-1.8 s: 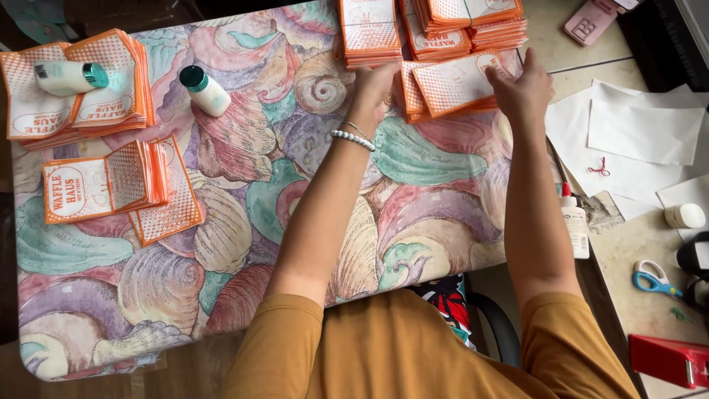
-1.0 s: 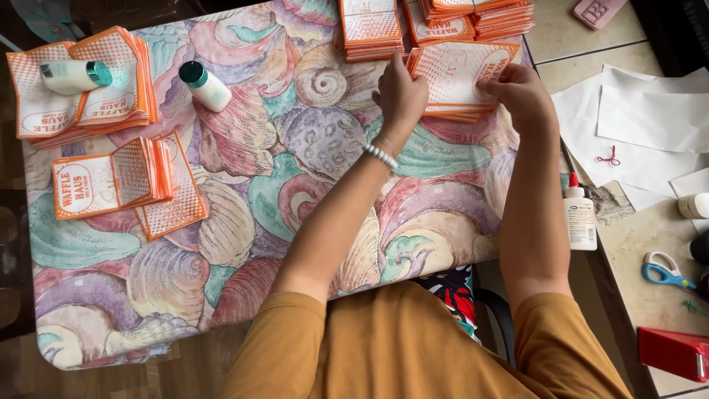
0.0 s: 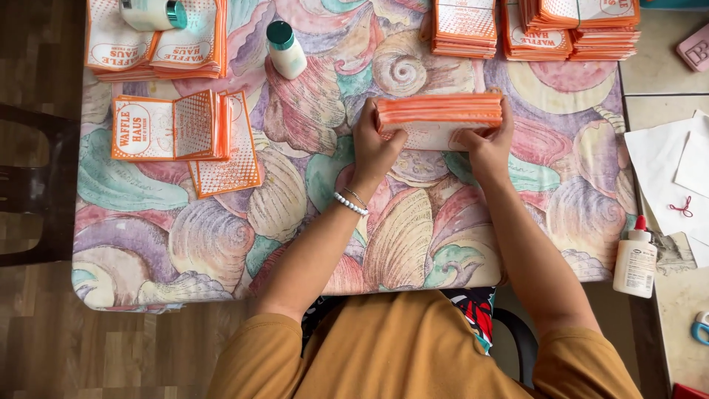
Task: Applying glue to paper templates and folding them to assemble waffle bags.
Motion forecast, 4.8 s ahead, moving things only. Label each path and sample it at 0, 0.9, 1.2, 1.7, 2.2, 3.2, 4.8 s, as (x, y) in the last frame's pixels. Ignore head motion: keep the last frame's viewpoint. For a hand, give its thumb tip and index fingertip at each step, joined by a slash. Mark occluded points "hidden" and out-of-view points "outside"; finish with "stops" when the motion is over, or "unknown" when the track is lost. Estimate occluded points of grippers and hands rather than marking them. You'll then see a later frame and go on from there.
stack of orange waffle bag templates: (439, 120) (420, 92) (422, 92) (424, 95) (340, 16) (324, 17) (333, 27)
small white bottle with teal cap: (286, 50) (286, 50) (286, 50) (286, 50) (297, 27) outside hidden
left hand: (394, 135)/(391, 112) (393, 116)/(352, 58) (405, 118)/(394, 87) (396, 123)/(393, 113) (323, 5)/outside outside (316, 28)/(311, 5)
right hand: (467, 145)/(479, 110) (454, 100)/(448, 87) (427, 123)/(433, 101) (427, 126)/(436, 111) (361, 20)/outside (340, 17)/outside unknown

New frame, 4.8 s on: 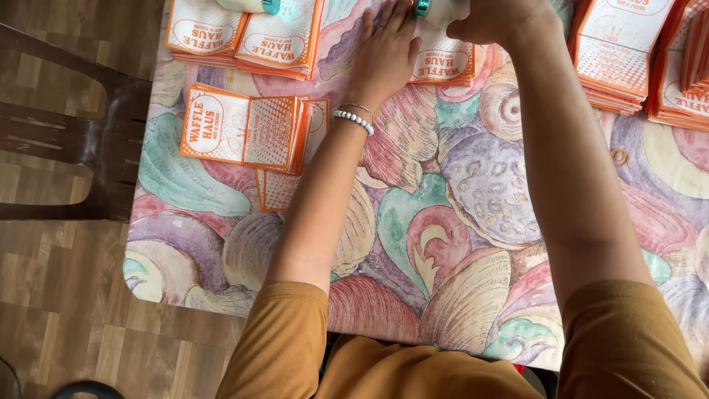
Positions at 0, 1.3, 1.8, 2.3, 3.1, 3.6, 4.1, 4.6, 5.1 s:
rubber-banded stack of orange waffle bag templates: (618, 53) (618, 53) (595, 52) (602, 198) (569, 326) (553, 312) (538, 310) (520, 302) (517, 299)
left hand: (418, 38)/(418, 10) (442, 6)/outside (560, 78)/(564, 59) (559, 209)/(555, 154) (502, 304)/(552, 286) (491, 306)/(518, 296) (451, 300)/(471, 279) (450, 313)/(469, 286) (446, 305)/(465, 282)

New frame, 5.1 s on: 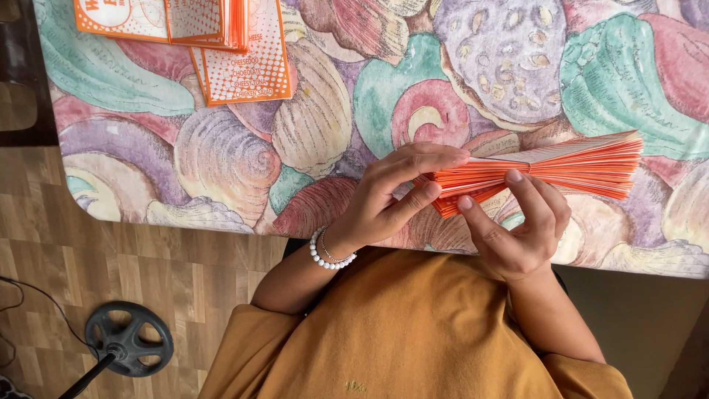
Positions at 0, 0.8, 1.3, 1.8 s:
rubber-banded stack of orange waffle bag templates: (532, 170) (531, 171) (541, 205) (506, 221)
thin bunch of orange waffle bag templates: hidden hidden (469, 271) (691, 193)
left hand: (438, 187)/(463, 156) (450, 198)/(466, 151) (463, 206)/(470, 175) (421, 177)/(425, 153)
right hand: (472, 202)/(464, 200) (474, 205)/(468, 207) (512, 282)/(495, 281) outside

